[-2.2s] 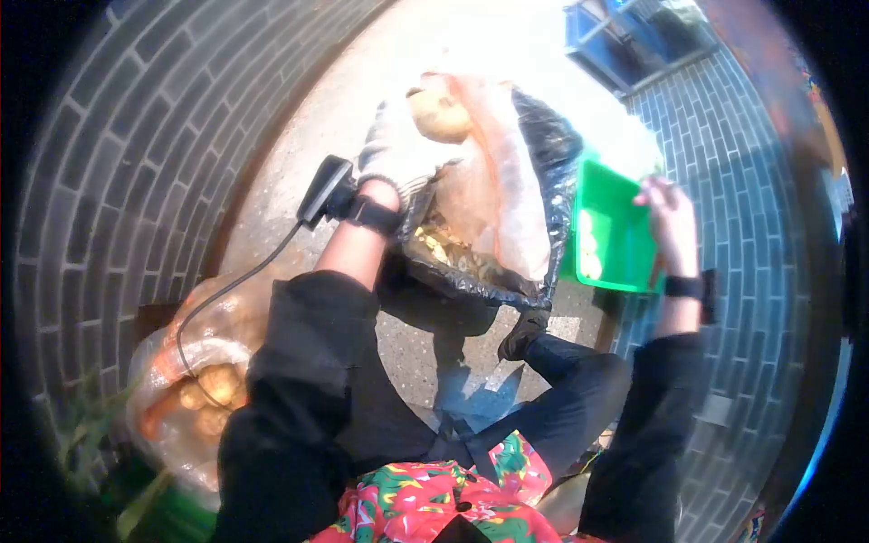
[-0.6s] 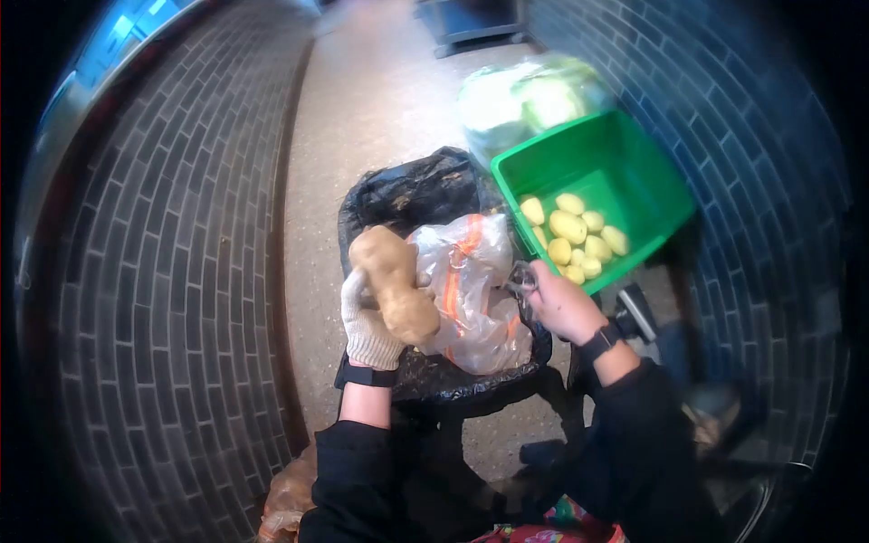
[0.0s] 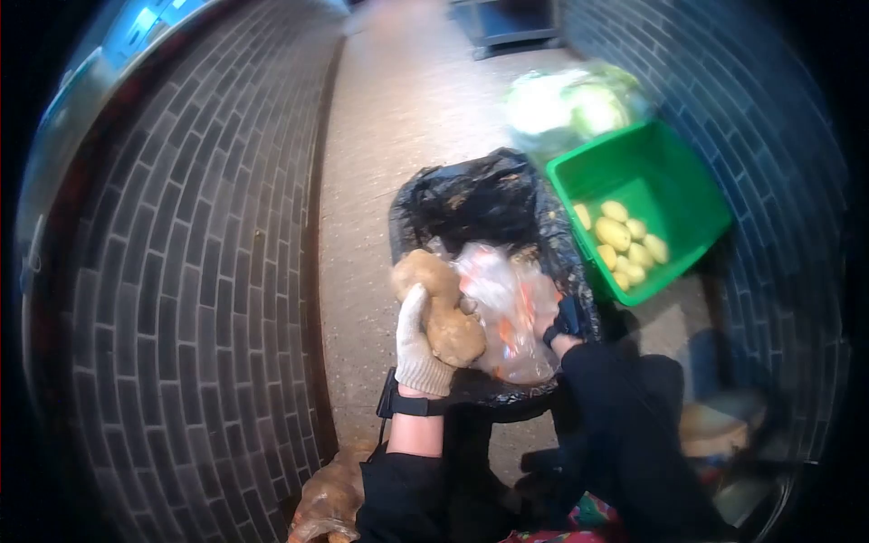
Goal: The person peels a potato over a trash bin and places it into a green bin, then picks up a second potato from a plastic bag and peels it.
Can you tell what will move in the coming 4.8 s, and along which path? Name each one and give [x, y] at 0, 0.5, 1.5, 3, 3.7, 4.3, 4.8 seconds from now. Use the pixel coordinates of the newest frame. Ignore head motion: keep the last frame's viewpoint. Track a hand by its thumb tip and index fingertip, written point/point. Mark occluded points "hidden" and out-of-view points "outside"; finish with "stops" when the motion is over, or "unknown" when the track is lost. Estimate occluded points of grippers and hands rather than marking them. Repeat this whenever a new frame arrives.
large peanut-shaped potato: [439, 307] [477, 293] [597, 282] [502, 278] [469, 263] [515, 283] [509, 286]
metal vegetable peeler: [571, 255] [548, 233] [639, 251] [525, 263] [523, 315] [558, 246] [538, 257]
empty clear plastic bag with orange stripes: [502, 312] [547, 315] stops
left hand: [408, 286]/[450, 279] [456, 281]/[479, 267] [597, 264]/[583, 244] [507, 258]/[476, 246] [460, 242]/[439, 238] [499, 261]/[504, 247] [512, 271]/[492, 244]
right hand: [531, 301]/[535, 295] [568, 257]/[563, 247] [648, 257]/[644, 260] [535, 279]/[541, 277] [545, 321]/[546, 321] [575, 259]/[577, 265] [554, 274]/[560, 273]

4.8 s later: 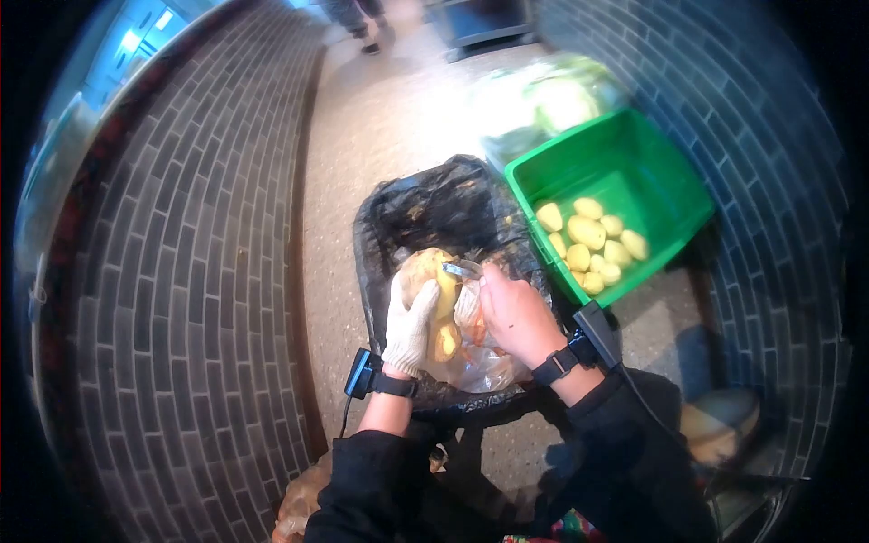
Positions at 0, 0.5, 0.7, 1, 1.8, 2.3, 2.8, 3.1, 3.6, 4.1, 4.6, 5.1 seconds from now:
large peanut-shaped potato: [437, 301] [419, 286] [389, 281] [431, 292] [429, 293] [382, 281] [440, 301] [418, 289] [397, 285] [432, 304] [411, 297] [441, 300]
metal vegetable peeler: [466, 271] [454, 309] [464, 339] [478, 265] [457, 297] [458, 304] [467, 269] [447, 315] [465, 289] [454, 290] [459, 321] [462, 272]
left hand: [437, 287]/[422, 260] [409, 268]/[396, 260] [368, 264]/[375, 257] [394, 262]/[430, 255] [415, 271]/[404, 267] [342, 270]/[378, 264] [421, 276]/[432, 265] [399, 269]/[403, 268] [368, 266]/[384, 259] [402, 273]/[433, 273] [388, 273]/[381, 273] [415, 274]/[424, 267]
right hand: [481, 288]/[491, 286] [467, 327]/[476, 319] [478, 346]/[486, 338] [498, 276]/[506, 282] [470, 317]/[478, 310] [474, 324]/[482, 322] [482, 282]/[490, 283] [466, 325]/[476, 322] [483, 298]/[489, 299] [472, 306]/[481, 304] [482, 332]/[489, 329] [478, 288]/[488, 289]

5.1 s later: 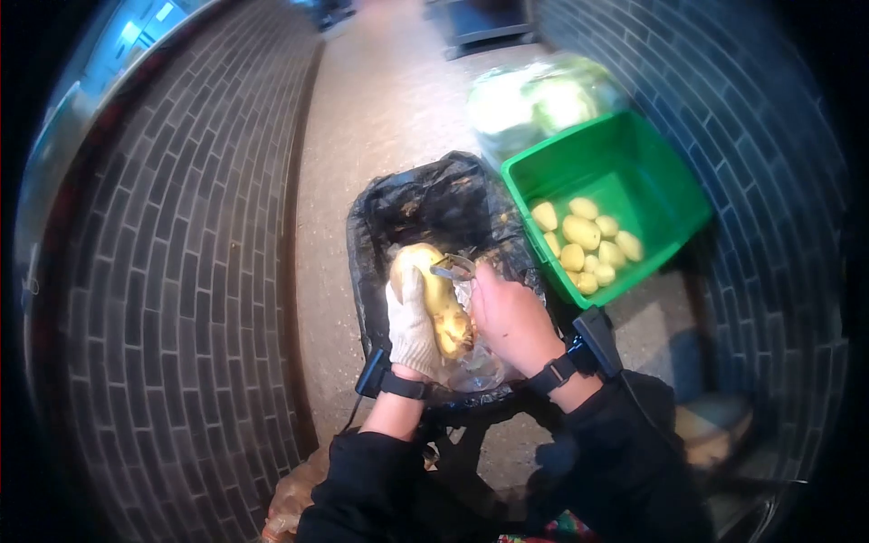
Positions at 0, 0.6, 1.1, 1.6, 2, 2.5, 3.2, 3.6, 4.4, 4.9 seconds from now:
large peanut-shaped potato: [434, 297] [370, 287] [412, 299] [394, 297] [379, 288] [398, 298] [424, 305] [405, 294] [379, 291] [362, 287]
metal vegetable peeler: [456, 269] [447, 287] [439, 301] [438, 324] [458, 312] [438, 316] [450, 273] [440, 316] [447, 311] [484, 354]
left hand: [409, 270]/[418, 263] [333, 267]/[335, 274] [370, 270]/[412, 268] [368, 277]/[362, 277] [357, 266]/[340, 271] [384, 273]/[368, 276] [388, 272]/[422, 264] [380, 273]/[380, 269] [352, 270]/[346, 262] [334, 267]/[329, 269]
right hand: [472, 285]/[483, 287] [471, 345]/[476, 339] [458, 308]/[469, 305] [458, 335]/[467, 332] [471, 331]/[475, 326] [456, 330]/[465, 326] [472, 285]/[482, 286] [459, 331]/[468, 327] [466, 333]/[472, 325] [471, 372]/[479, 370]

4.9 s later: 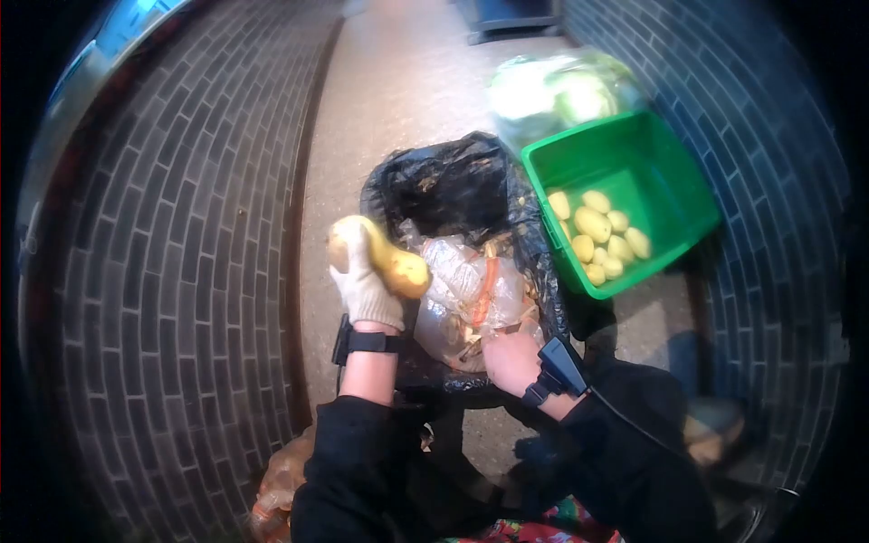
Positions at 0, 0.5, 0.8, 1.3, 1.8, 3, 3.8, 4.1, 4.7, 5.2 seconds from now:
large peanut-shaped potato: [382, 255] [445, 286] [459, 291] [447, 284] [404, 268] [448, 287] [418, 269] [403, 268] [410, 259] [463, 286]
metal vegetable peeler: [497, 333] [476, 246] [486, 244] [469, 261] [450, 293] [480, 237] [452, 287] [450, 294] [490, 268] [498, 241]
left hand: [356, 231]/[347, 235] [411, 243]/[444, 244] [435, 253]/[453, 248] [436, 246]/[433, 242] [377, 245]/[365, 249] [416, 245]/[457, 252] [402, 240]/[408, 245] [374, 246]/[387, 251] [369, 234]/[410, 236] [441, 252]/[471, 254]
right hand: [483, 350]/[491, 348] [496, 257]/[499, 260] [501, 256]/[508, 264] [485, 282]/[490, 282] [466, 312]/[474, 313] [497, 257]/[500, 250] [469, 306]/[477, 305] [468, 314]/[476, 310] [508, 288]/[513, 289] [514, 258]/[515, 253]

